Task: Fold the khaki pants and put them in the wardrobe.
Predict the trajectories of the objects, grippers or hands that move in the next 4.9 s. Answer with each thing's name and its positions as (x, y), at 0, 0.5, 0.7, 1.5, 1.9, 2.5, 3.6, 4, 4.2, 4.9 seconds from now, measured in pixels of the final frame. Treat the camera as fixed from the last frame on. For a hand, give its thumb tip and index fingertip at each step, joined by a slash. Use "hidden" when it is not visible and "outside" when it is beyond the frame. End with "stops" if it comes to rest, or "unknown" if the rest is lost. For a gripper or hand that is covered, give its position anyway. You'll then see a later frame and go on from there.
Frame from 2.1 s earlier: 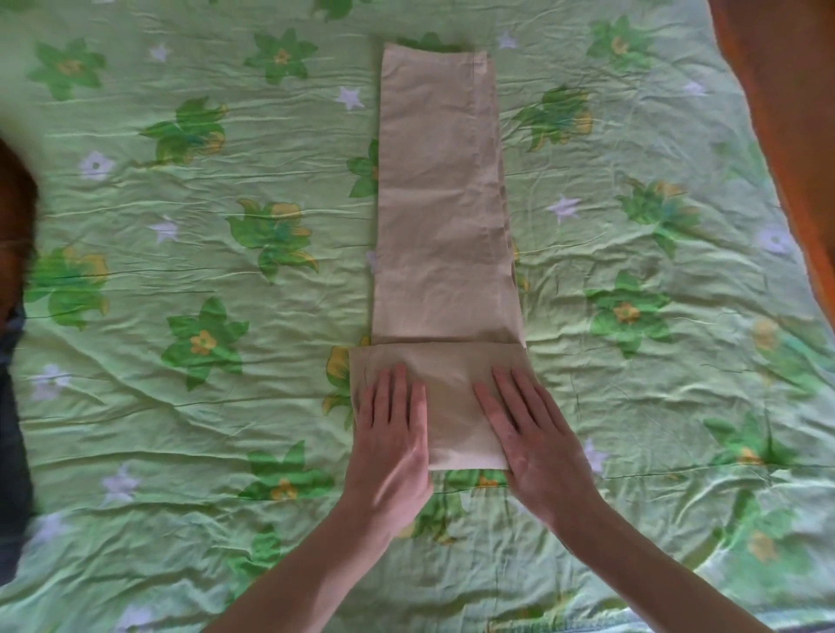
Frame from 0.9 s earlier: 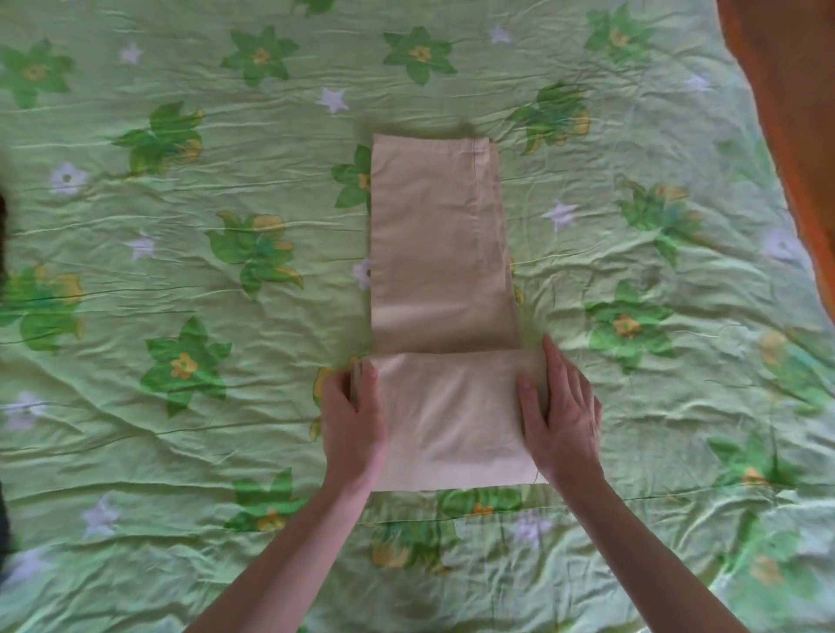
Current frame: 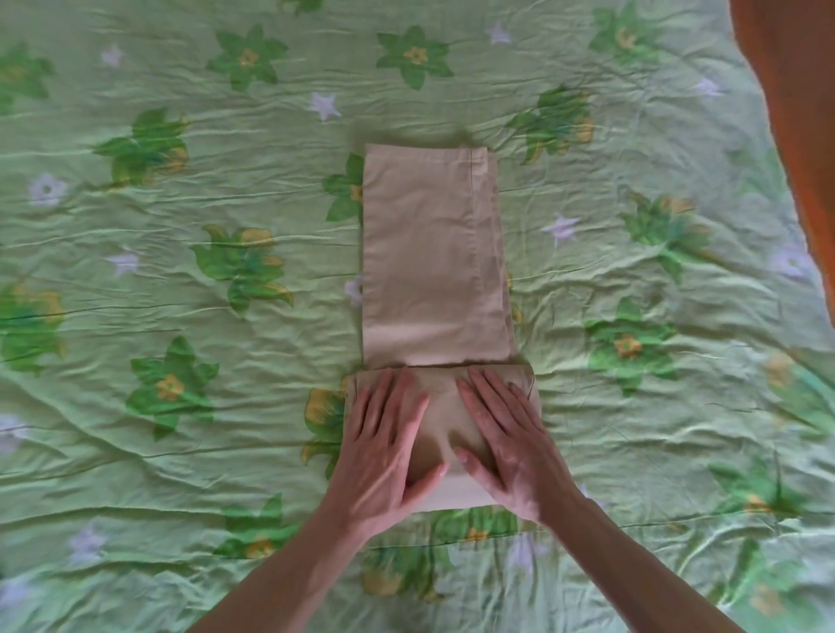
khaki pants: (437, 342) (438, 354) (434, 384) (440, 401) (441, 389) (442, 392) (443, 362) (438, 359) (442, 360) (494, 399)
left hand: (443, 459)/(418, 391) (418, 500)/(427, 416) (421, 528)/(434, 455) (414, 451)/(404, 393) (421, 507)/(406, 401) (413, 482)/(409, 389) (412, 342)/(384, 298) (425, 340)/(389, 292) (403, 348)/(351, 356) (440, 391)/(398, 356)
right hand: (458, 440)/(469, 378) (489, 524)/(482, 426) (503, 545)/(491, 457) (499, 448)/(508, 393) (464, 466)/(494, 394) (472, 513)/(485, 419) (467, 362)/(497, 306) (461, 352)/(491, 299) (471, 343)/(544, 296) (558, 413)/(577, 367)

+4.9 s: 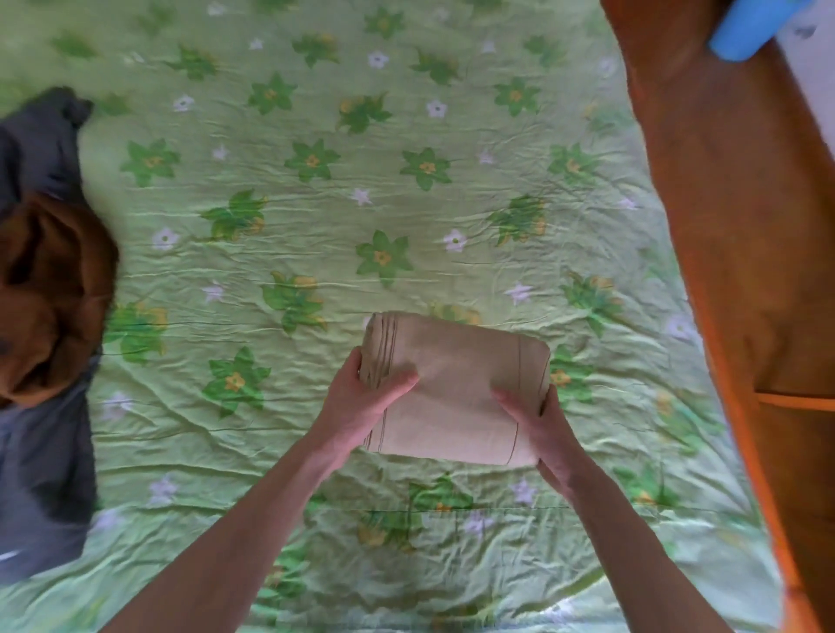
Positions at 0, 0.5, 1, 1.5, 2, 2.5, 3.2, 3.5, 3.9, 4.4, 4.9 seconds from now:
khaki pants: (454, 389) outside hidden hidden hidden hidden outside outside outside outside outside

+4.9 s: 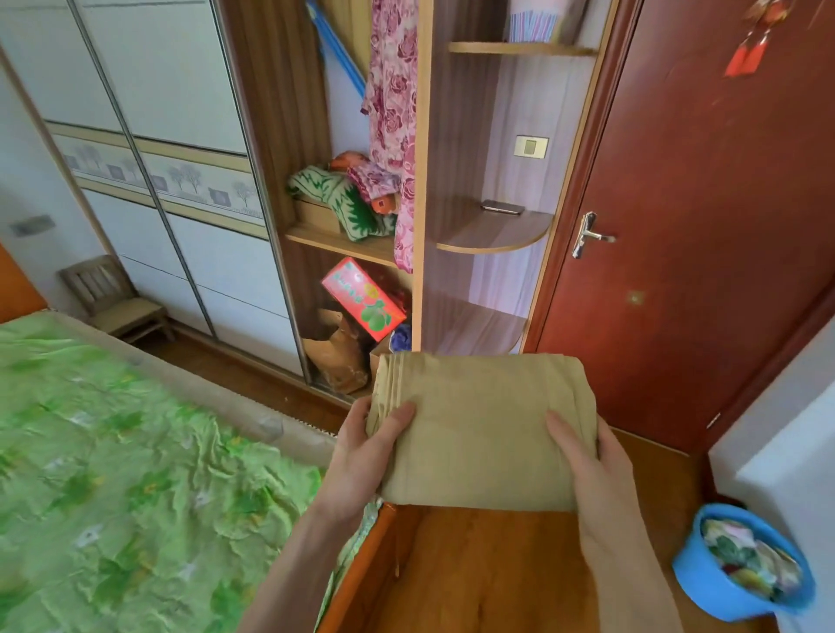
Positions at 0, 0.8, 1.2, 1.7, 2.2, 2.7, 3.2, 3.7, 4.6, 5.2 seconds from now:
khaki pants: (483, 431) (413, 250) (346, 219) (253, 206) (206, 185) (145, 171) (112, 162) (92, 148) stops
white sliding wardrobe door: (202, 187) (202, 187) (202, 187) (202, 187) (202, 187) (202, 187) (202, 187) (202, 187) (202, 187) (218, 144)
left hand: (410, 402)/(400, 396) (373, 241)/(362, 248) (315, 216)/(305, 222) (225, 212)/(207, 225) (179, 188)/(171, 194) (113, 173)/(106, 174) (87, 160)/(80, 166) (67, 147)/(55, 148) (63, 144)/(62, 144) (62, 143)/(61, 143)
right hand: (550, 414)/(563, 397) (445, 234)/(448, 229) (367, 198)/(370, 196) (268, 184)/(261, 184) (219, 168)/(215, 167) (160, 157)/(158, 154) (129, 151)/(129, 149) (109, 136)/(110, 135) (106, 126)/(117, 129) (139, 124)/(133, 106)

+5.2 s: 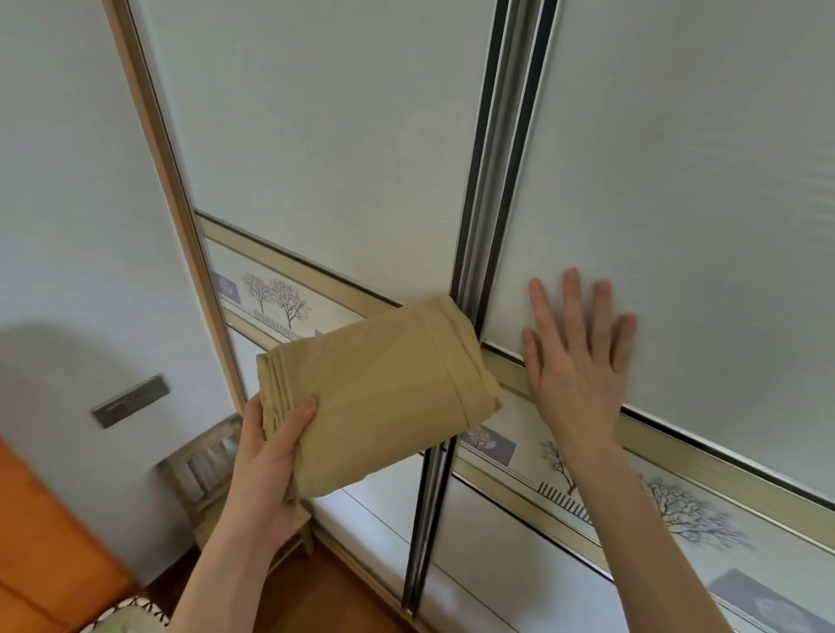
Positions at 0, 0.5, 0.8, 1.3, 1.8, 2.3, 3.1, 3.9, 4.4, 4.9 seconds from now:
khaki pants: (376, 394) (416, 415) (465, 424) (567, 457) (662, 462) (776, 470) outside outside outside outside
white sliding wardrobe door: (659, 352) (745, 392) (821, 426) outside outside outside outside outside outside outside
left hand: (311, 399)/(293, 377) (351, 409)/(335, 383) (400, 414)/(386, 385) (500, 436)/(483, 397) (594, 425)/(567, 382) (690, 420)/(666, 379) (795, 383)/(769, 342) (824, 351)/(795, 314) (820, 262)/(787, 246) (802, 294)/(736, 261)
right hand: (540, 330)/(554, 283) (626, 363)/(655, 319) (695, 395)/(737, 347) outside outside outside outside outside outside outside

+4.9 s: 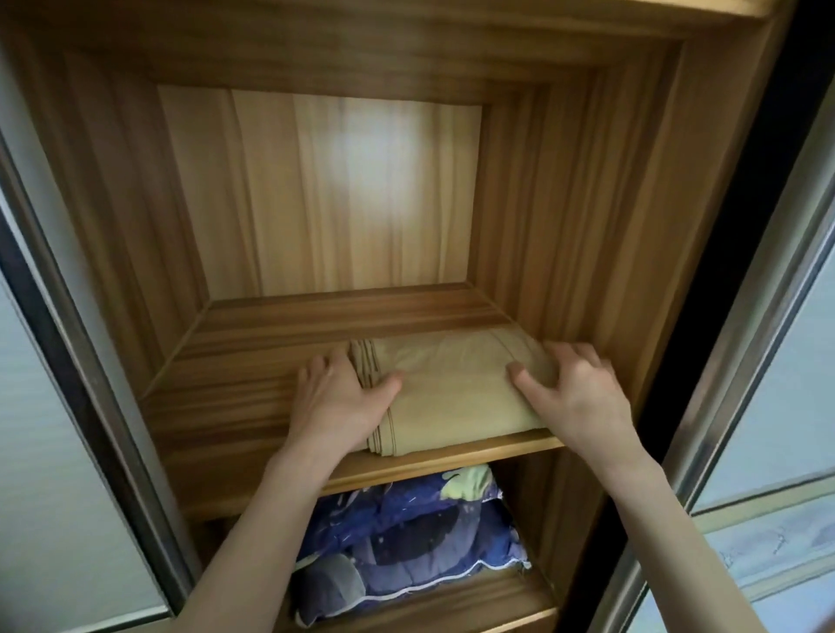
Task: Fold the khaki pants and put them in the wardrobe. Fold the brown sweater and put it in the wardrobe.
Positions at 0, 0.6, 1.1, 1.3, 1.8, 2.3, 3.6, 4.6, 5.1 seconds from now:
left hand: (401, 367)/(348, 344) (439, 381)/(410, 352) (724, 564)/(716, 501) outside outside outside outside unknown
right hand: (516, 367)/(542, 345) (505, 370)/(513, 344) outside outside outside outside outside unknown

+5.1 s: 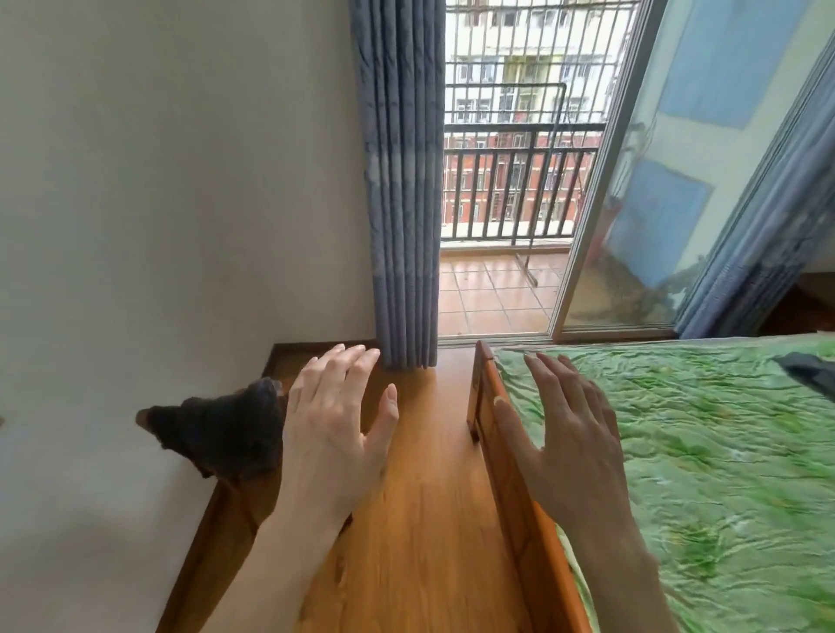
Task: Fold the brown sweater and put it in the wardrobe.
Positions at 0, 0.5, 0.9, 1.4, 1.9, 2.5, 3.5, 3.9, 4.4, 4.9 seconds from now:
left hand: (392, 387)/(374, 354) (436, 239)/(424, 227) (432, 196)/(425, 190) (451, 172)/(450, 169) (489, 165)/(490, 159) (546, 153)/(549, 148) (677, 156)/(688, 154) (766, 169)/(780, 168) outside outside
right hand: (505, 403)/(529, 355) (495, 257)/(511, 234) (479, 207)/(493, 193) (481, 177)/(496, 172) (508, 169)/(523, 167) (566, 163)/(582, 163) (683, 170)/(702, 173) (771, 180)/(795, 188) outside outside

